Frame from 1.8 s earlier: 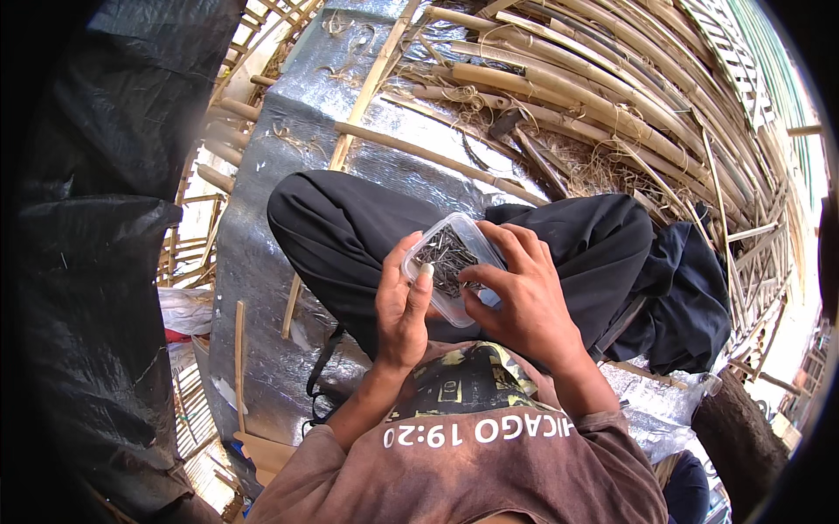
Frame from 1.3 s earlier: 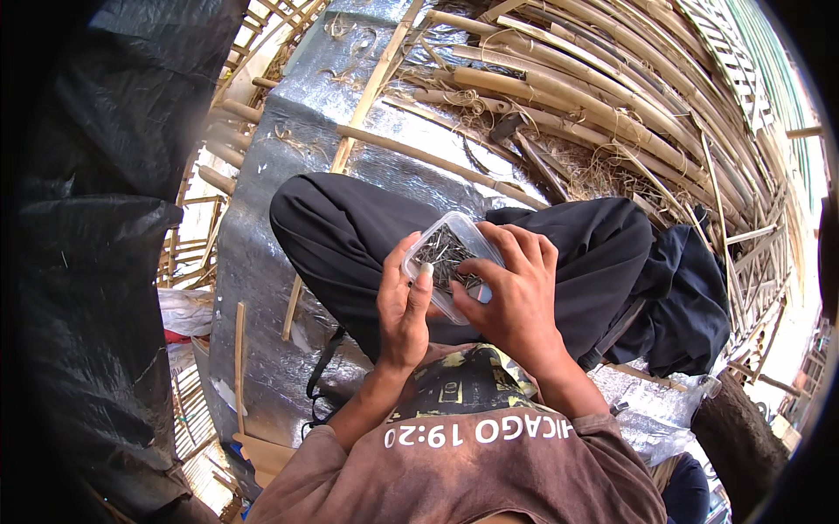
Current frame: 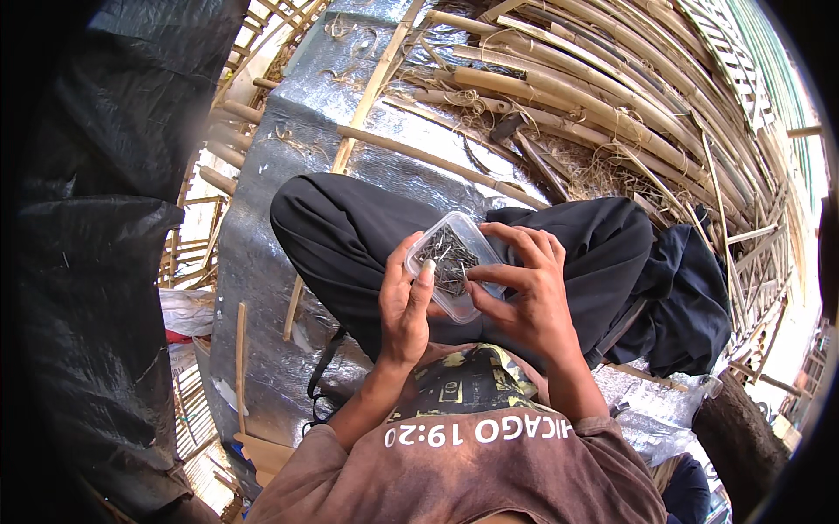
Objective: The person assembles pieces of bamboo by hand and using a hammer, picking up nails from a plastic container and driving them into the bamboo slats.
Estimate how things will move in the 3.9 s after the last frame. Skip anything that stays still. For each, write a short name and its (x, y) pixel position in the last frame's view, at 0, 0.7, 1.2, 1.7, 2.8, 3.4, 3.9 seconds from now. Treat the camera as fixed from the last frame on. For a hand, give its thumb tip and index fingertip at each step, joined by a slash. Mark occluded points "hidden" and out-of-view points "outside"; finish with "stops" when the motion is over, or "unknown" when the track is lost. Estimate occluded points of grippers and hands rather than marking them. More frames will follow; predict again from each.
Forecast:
clear plastic container of nails: (452, 266) (319, 295) (326, 315) (303, 299) (263, 203) stops
small metal nail: (467, 279) (509, 267) (486, 245) (480, 244) hidden (365, 136) (357, 136)
brown bamboo slat: (442, 164) (442, 164) (442, 164) (442, 164) (442, 164) (422, 164) (412, 158)
long pale bamboo slat: (349, 138) (349, 138) (349, 138) (349, 138) (349, 138) (360, 96) (354, 91)
left hand: (424, 268)/(422, 235) (273, 305)/(288, 267) (313, 319)/(315, 306) (281, 305)/(283, 296) (365, 163)/(357, 140) (366, 162)/(362, 140) (360, 156)/(355, 139)
right hand: (479, 291)/(476, 277) (522, 279)/(506, 278) (497, 251)/(488, 252) (489, 246)/(481, 249) (394, 132)/(394, 140) (368, 131)/(376, 132) (360, 135)/(372, 134)

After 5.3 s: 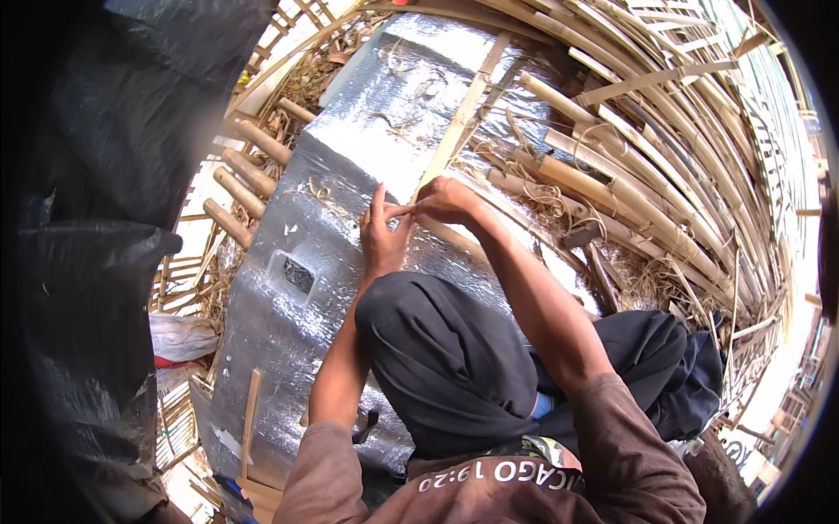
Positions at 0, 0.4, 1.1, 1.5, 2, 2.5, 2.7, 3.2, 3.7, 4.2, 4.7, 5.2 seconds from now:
hammer with wooden handle: (591, 254) (589, 252) (587, 249) (595, 245) (551, 260) (540, 267) (538, 269) (501, 266) (496, 260) (468, 239) stops
brown bamboo slat: (472, 248) (509, 268) (509, 268) (509, 268) (509, 268) (505, 276) (506, 276) (501, 270) (502, 268) (507, 271) (528, 272) (549, 300)
long pale bamboo slat: (437, 165) (437, 165) (437, 165) (437, 165) (437, 165) (437, 165) (437, 165) (437, 165) (437, 165) (437, 165) (437, 165) (432, 191)
left hand: (412, 216)/(384, 186) (411, 217)/(407, 207) (410, 211)/(403, 204) (407, 210)/(401, 203) (404, 208)/(398, 201) (407, 212)/(402, 204) (403, 215)/(401, 207) (406, 213)/(404, 204) (405, 212)/(402, 203) (406, 210)/(403, 201) (399, 207)/(395, 201) (393, 264)/(391, 253)
right hand: (415, 214)/(418, 208) (553, 234)/(563, 229) (593, 278)/(602, 265) (596, 266)/(603, 257) (560, 292)/(571, 283) (547, 302)/(554, 292) (544, 302)/(550, 293) (509, 306)/(516, 288) (503, 304)/(511, 281) (473, 282)/(487, 257) stops

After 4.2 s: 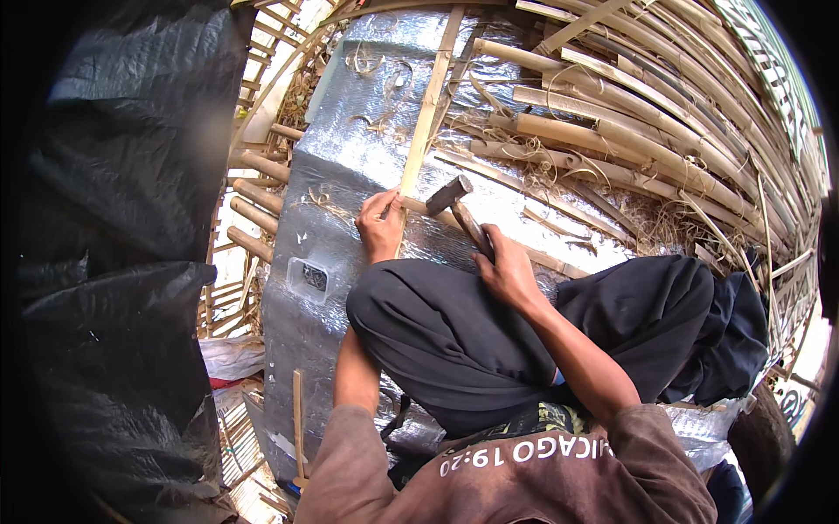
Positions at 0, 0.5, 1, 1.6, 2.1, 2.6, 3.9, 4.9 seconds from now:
hammer with wooden handle: (461, 214) (468, 209) (465, 210) (466, 209) (467, 215) (469, 217) (427, 213) (417, 217)
brown bamboo slat: (482, 236) (492, 233) (503, 263) stops
long pale bamboo slat: (409, 176) (409, 176) (410, 175) (412, 177) (413, 190) (413, 193) (398, 185) (398, 185)
left hand: (401, 198)/(396, 190) (393, 196)/(387, 191) (399, 251)/(396, 241) (401, 256)/(397, 240) (403, 269)/(400, 257) (404, 271)/(400, 258) (400, 218)/(392, 213) (400, 219)/(393, 215)
right hand: (476, 255)/(486, 228) (479, 252)/(488, 227) (476, 251)/(486, 227) (476, 249)/(488, 223) (474, 254)/(487, 229) (477, 258)/(489, 231) (456, 255)/(450, 219) (454, 245)/(440, 215)

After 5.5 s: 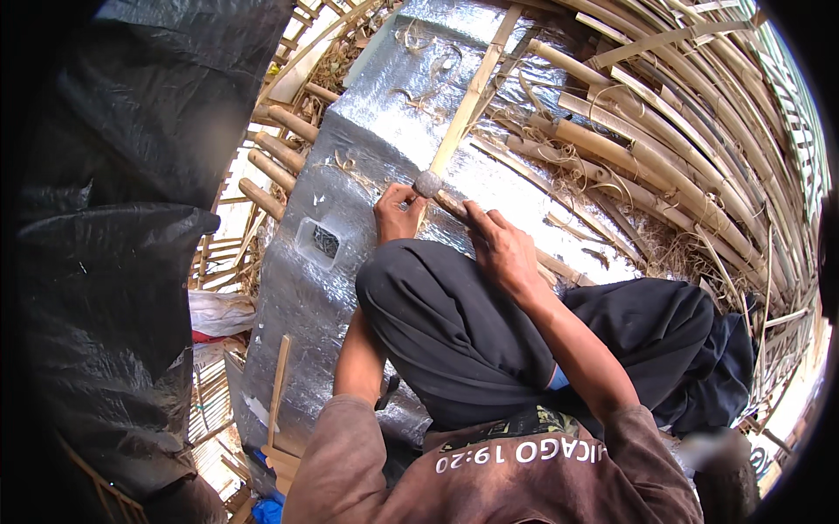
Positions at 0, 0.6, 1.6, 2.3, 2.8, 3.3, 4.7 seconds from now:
hammer with wooden handle: (446, 200) (448, 195) (485, 215) (483, 212) (485, 210) (479, 211) (446, 210)
right hand: (475, 232)/(468, 201) (474, 232)/(470, 199) (504, 255)/(510, 228) (503, 258)/(509, 225) (502, 259)/(507, 221) (506, 259)/(508, 220) (471, 244)/(476, 217)

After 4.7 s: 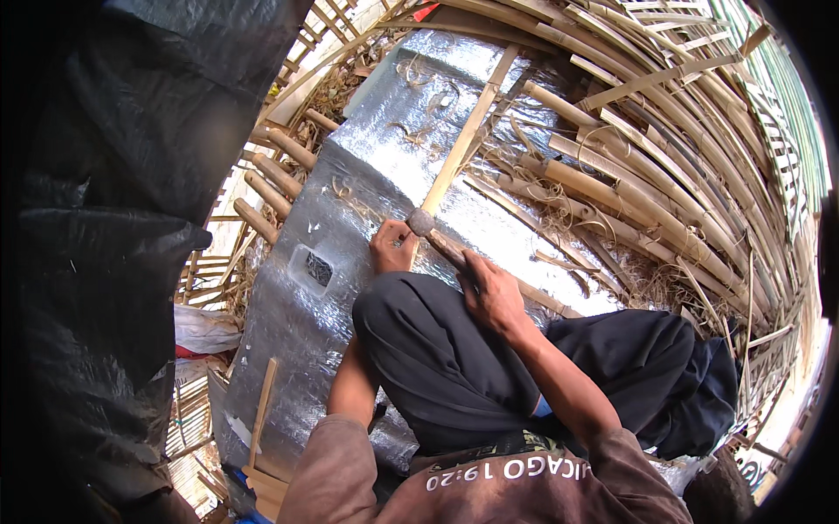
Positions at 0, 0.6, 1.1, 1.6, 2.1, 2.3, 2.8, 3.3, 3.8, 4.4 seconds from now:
hammer with wooden handle: (438, 241) (435, 244) (438, 236) (439, 234) (442, 231) (452, 235) (457, 228) (463, 224) (464, 215) (470, 212)
left hand: (416, 230)/(408, 228) (413, 225)/(406, 223) (414, 228)/(406, 228) (413, 223)/(407, 222) (418, 224)/(412, 222) (423, 225)/(414, 218) (421, 259)/(404, 233) (409, 254)/(401, 244) stops
right hand: (461, 274)/(467, 248) (460, 279)/(466, 250) (463, 274)/(468, 247) (462, 271)/(467, 243) (464, 271)/(469, 243) (471, 274)/(480, 249) (475, 272)/(482, 247) (482, 270)/(489, 243) (479, 263)/(488, 239) (479, 256)/(490, 238)

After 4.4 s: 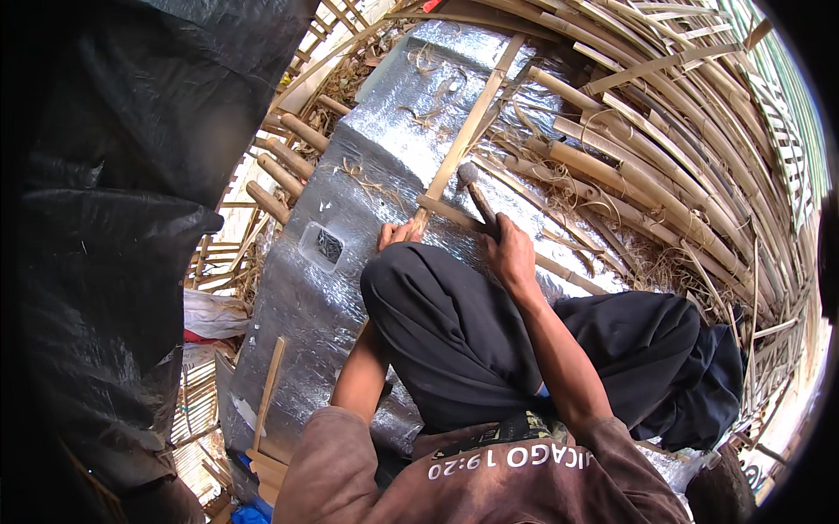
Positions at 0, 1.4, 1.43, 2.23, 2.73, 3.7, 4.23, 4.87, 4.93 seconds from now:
hammer with wooden handle: (477, 195) (572, 192) (571, 193) (555, 226) (608, 262) (613, 267) (575, 248) (545, 273) (548, 273)
left hand: (417, 235)/(410, 222) (427, 227)/(428, 196) (427, 227)/(428, 196) (425, 226)/(428, 197) (424, 228)/(420, 195) (343, 363)/(327, 343) (435, 260)/(436, 225) (451, 244)/(448, 208) (453, 245)/(451, 207)
right hand: (485, 238)/(497, 221) (555, 255)/(578, 211) (553, 258)/(577, 215) (537, 282)/(561, 238) (574, 328)/(608, 265) (572, 318)/(597, 262) (549, 297)/(574, 253) (528, 326)/(551, 280) (529, 325)/(554, 278)

